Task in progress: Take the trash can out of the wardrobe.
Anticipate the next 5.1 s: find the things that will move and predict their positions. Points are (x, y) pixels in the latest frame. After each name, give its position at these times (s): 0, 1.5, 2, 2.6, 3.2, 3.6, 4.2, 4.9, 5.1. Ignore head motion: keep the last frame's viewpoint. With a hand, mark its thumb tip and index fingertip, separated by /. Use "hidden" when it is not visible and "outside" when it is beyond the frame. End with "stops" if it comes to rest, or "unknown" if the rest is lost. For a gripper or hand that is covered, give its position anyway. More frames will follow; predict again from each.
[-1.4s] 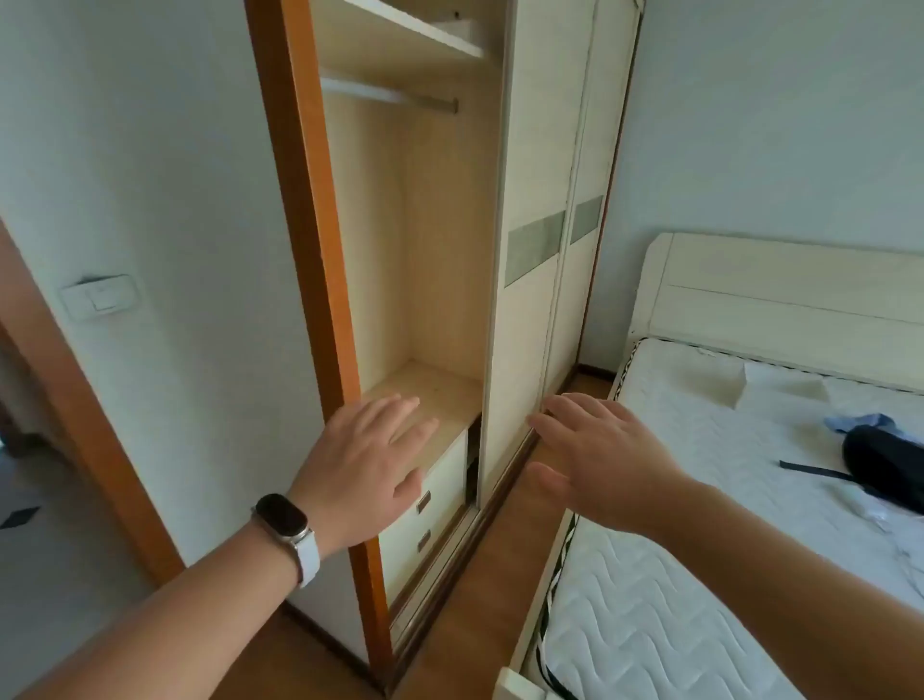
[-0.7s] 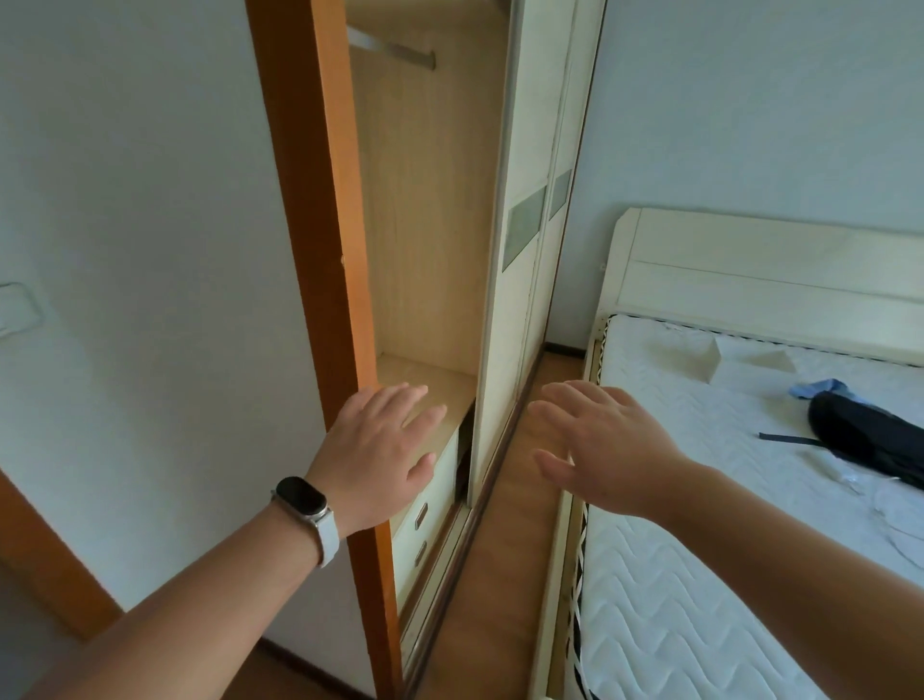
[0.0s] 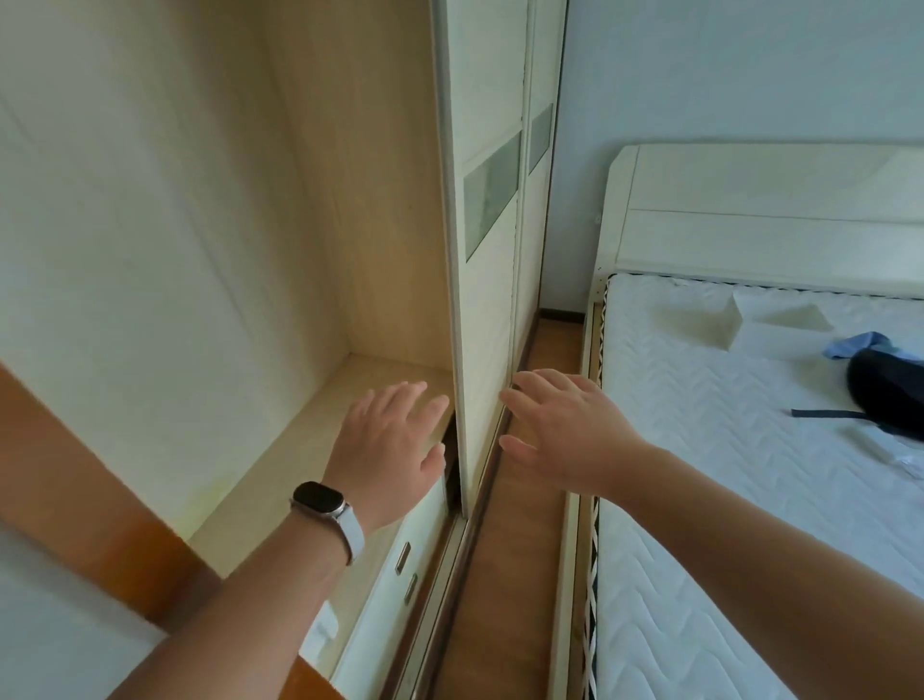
small cream trash can: (321, 631) (321, 631) (321, 631) (321, 631) (321, 631) (278, 627) (282, 624) (342, 582) (372, 597)
left hand: (432, 446)/(434, 405) (388, 340)/(386, 324) (319, 368)/(306, 355) (328, 462)/(301, 482) (334, 607)/(332, 624) (310, 617)/(321, 641) (316, 615)/(309, 630) (380, 571)/(377, 582) (416, 573)/(415, 589)
right hand: (502, 438)/(508, 403) (420, 316)/(419, 305) (349, 327)/(338, 320) (334, 418)/(308, 422) (320, 536)/(298, 540) (296, 572)/(266, 572) (295, 577)/(259, 574) (354, 526)/(315, 539) (381, 534)/(345, 554)

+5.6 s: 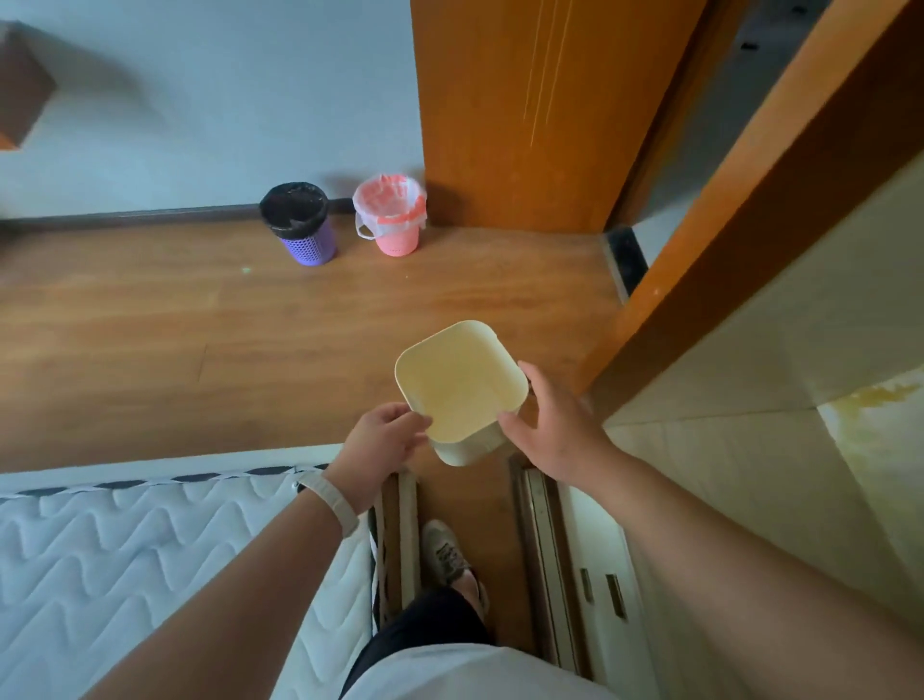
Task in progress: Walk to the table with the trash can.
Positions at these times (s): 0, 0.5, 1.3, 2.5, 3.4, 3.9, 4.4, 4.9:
small cream trash can: (461, 388) (325, 288) (157, 242) (79, 104) outside outside outside outside
left hand: (429, 419)/(432, 417) (307, 326)/(316, 330) (170, 295)/(169, 305) (95, 174)/(91, 175) outside outside outside outside
right hand: (498, 405)/(512, 358) (366, 304)/(375, 261) (225, 257)/(210, 227) (141, 127)/(121, 105) outside outside outside outside

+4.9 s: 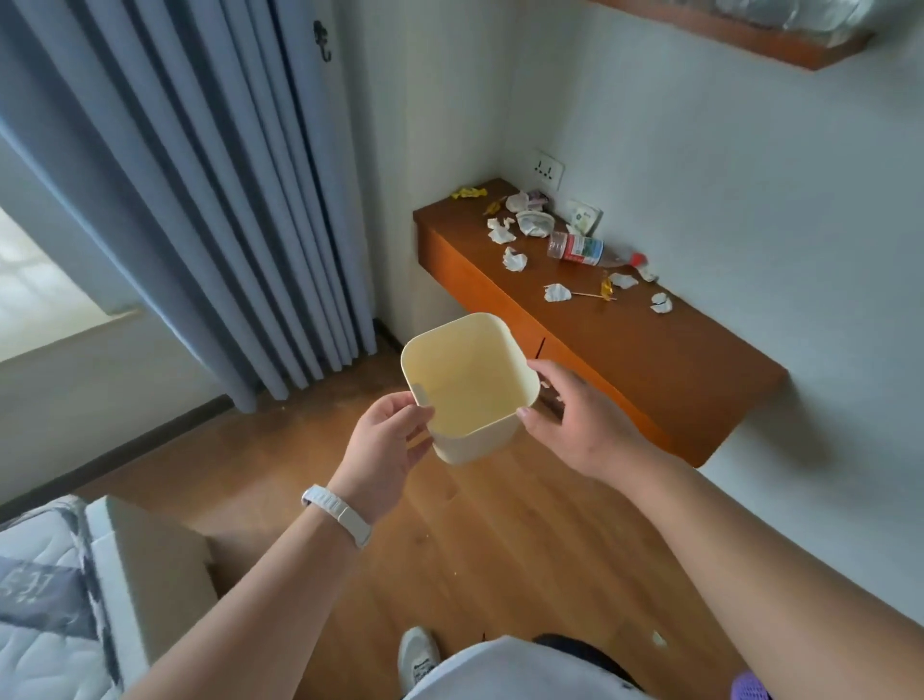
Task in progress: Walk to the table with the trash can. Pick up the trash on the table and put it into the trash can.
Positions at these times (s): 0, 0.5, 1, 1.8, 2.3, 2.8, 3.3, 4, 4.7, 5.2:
small cream trash can: (469, 382) (468, 326) (523, 246) (501, 198) (506, 196) (519, 200) (545, 198) (534, 195) (532, 206) (536, 203)
crumpled white tissue: (557, 293) (557, 293) (557, 293) (553, 292) (548, 308) (554, 300) (585, 201) hidden hidden hidden
thin wooden stick: (593, 296) (593, 296) (593, 296) (593, 296) (593, 296) (593, 296) (593, 296) (593, 296) (571, 295) (594, 244)
left hand: (428, 413)/(431, 404) (434, 348)/(437, 343) (495, 257)/(493, 258) (478, 194)/(479, 197) (481, 192)/(483, 191) (493, 193)/(495, 195) (521, 191)/(522, 192) (509, 188)/(511, 188) (508, 198)/(510, 199) (511, 197)/(513, 196)
right hand: (522, 406)/(526, 360) (510, 339)/(517, 310) (556, 254)/(559, 236) (547, 279)/(556, 269) (547, 297)/(551, 286) (556, 284)/(556, 281) (590, 187)/(590, 183) (584, 233)/(589, 230) (581, 291)/(581, 295) (597, 248)/(602, 246)

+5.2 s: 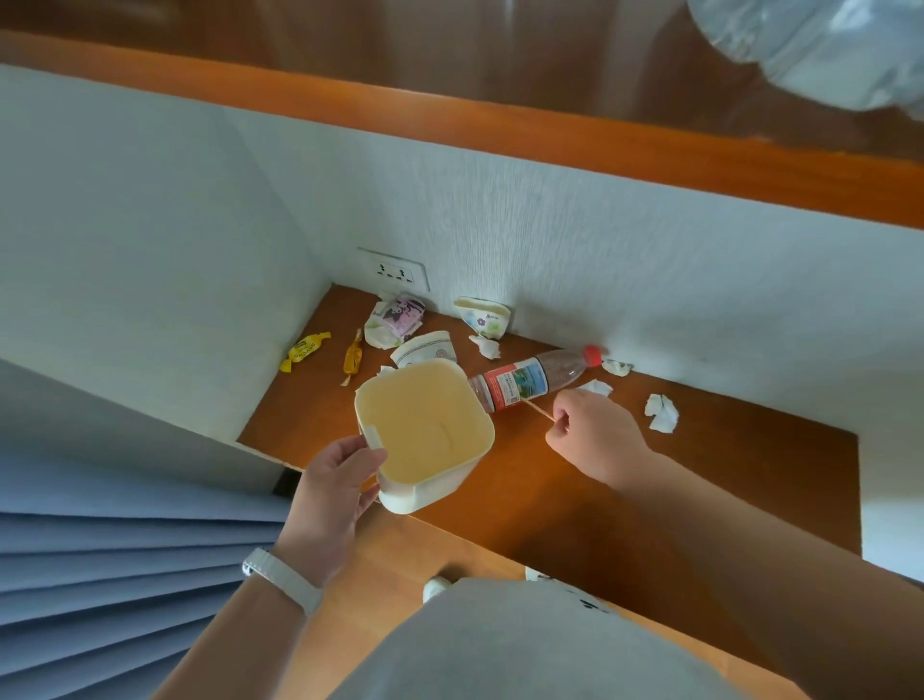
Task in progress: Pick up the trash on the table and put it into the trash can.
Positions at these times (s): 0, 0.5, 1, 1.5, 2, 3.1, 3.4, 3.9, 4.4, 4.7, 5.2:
small cream trash can: (424, 430) (471, 432) (486, 421) (496, 427) (490, 435) (548, 430) (554, 428) (561, 439) (555, 440) (550, 430) (509, 422)
thin wooden stick: (541, 411) (473, 358) (482, 416) (487, 449) stops
orange candy wrapper: (577, 431) (577, 431) (577, 431) (577, 431) (570, 427) (521, 466) stops
crumpled white tissue: (661, 413) (661, 413) (661, 413) (661, 413) (661, 413) (661, 413) (653, 415) (648, 424) (647, 410) (603, 397) (523, 427)
left hand: (379, 452)/(381, 440) (427, 442)/(428, 431) (440, 435)/(438, 421) (450, 441)/(448, 428) (444, 455)/(444, 440) (502, 436)/(496, 423) (509, 440)/(502, 424) (520, 458)/(512, 442) (514, 453)/(507, 439) (507, 437)/(498, 423) (466, 429)/(458, 416)
right hand: (551, 425)/(558, 423) (494, 392)/(498, 388) (556, 414)/(557, 411) (580, 449)/(593, 425) (570, 436)/(577, 420) (610, 420)/(607, 409) (659, 425)/(652, 405) (664, 425)/(657, 417) (647, 415)/(644, 404) (602, 404)/(594, 383) (538, 397)/(535, 361)

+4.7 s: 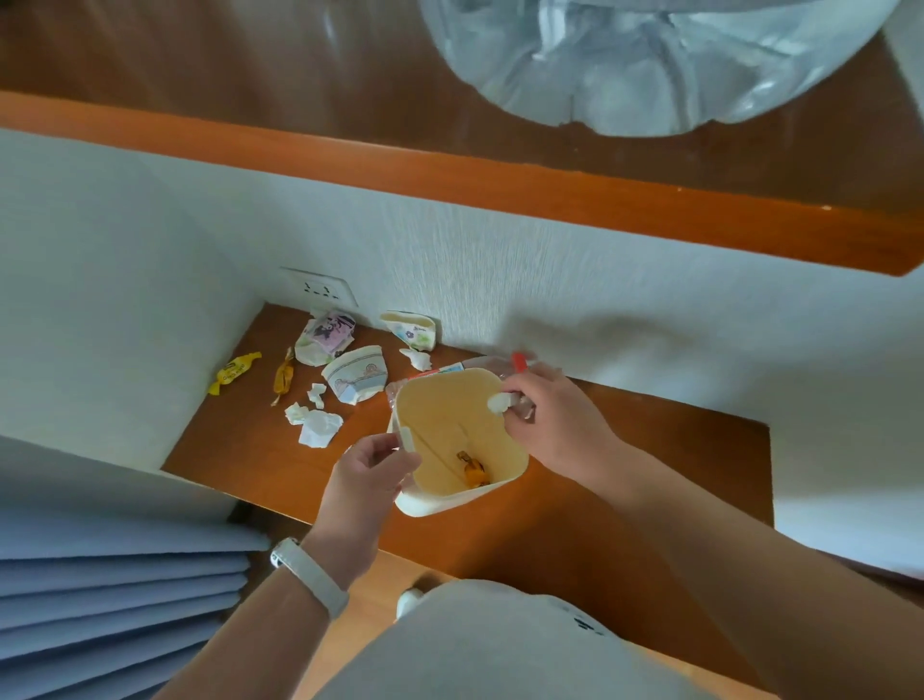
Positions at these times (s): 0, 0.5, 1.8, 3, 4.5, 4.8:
small cream trash can: (458, 439) (416, 433) (409, 436) (430, 423) (381, 455) (330, 463)
crumpled white tissue: (505, 403) (419, 437) (419, 437) (419, 437) hidden hidden
flat white tissue scrap: hidden hidden (491, 408) (421, 416) hidden hidden
small white tissue wad: (544, 372) (544, 372) (544, 372) (539, 364) (404, 414) hidden
left hand: (412, 448)/(408, 435) (372, 442)/(368, 429) (365, 448)/(362, 437) (387, 434)/(384, 424) (337, 466)/(336, 454) (282, 480)/(284, 469)
right hand: (507, 410)/(500, 390) (438, 406)/(440, 371) (495, 411)/(494, 416) (535, 396)/(534, 370) (395, 423)/(385, 402) (363, 416)/(357, 399)

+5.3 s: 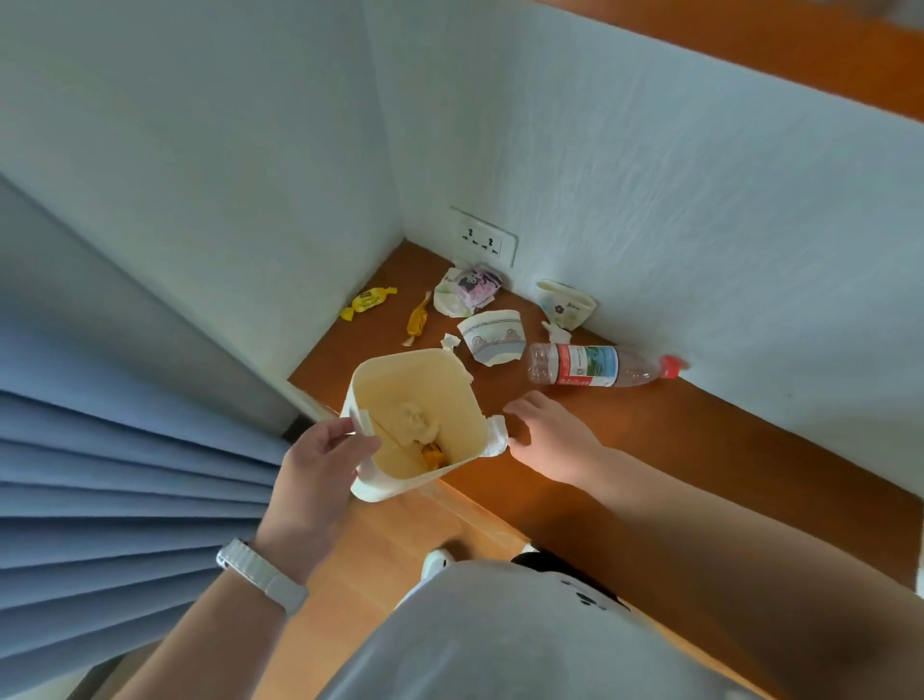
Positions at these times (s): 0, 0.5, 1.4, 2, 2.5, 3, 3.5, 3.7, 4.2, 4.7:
small cream trash can: (417, 421) (382, 439) (385, 437) (358, 432) (331, 434) (350, 422) (361, 393) (366, 394) (328, 382) (323, 383)
twisted white tissue: (495, 434) (486, 443) (395, 408) hidden hidden hidden hidden hidden hidden hidden
white tissue piece: (450, 381) (450, 381) (450, 381) (450, 381) (444, 396) (444, 386) (382, 368) (384, 369) (320, 387) (320, 387)
left hand: (375, 436)/(374, 424) (338, 458)/(335, 445) (347, 454)/(346, 440) (319, 454)/(319, 443) (291, 468)/(286, 460) (305, 451)/(305, 441) (325, 415)/(329, 406) (327, 417)/(328, 410) (289, 409)/(288, 402) (282, 410)/(279, 403)
right hand: (505, 439)/(502, 405) (496, 451)/(488, 437) (413, 413)/(407, 401) (457, 387)/(448, 372) (452, 399)/(437, 390) (448, 380)/(442, 378) (391, 359)/(386, 359) (393, 360)/(388, 358) (416, 348)/(411, 335) (433, 372)/(428, 362)

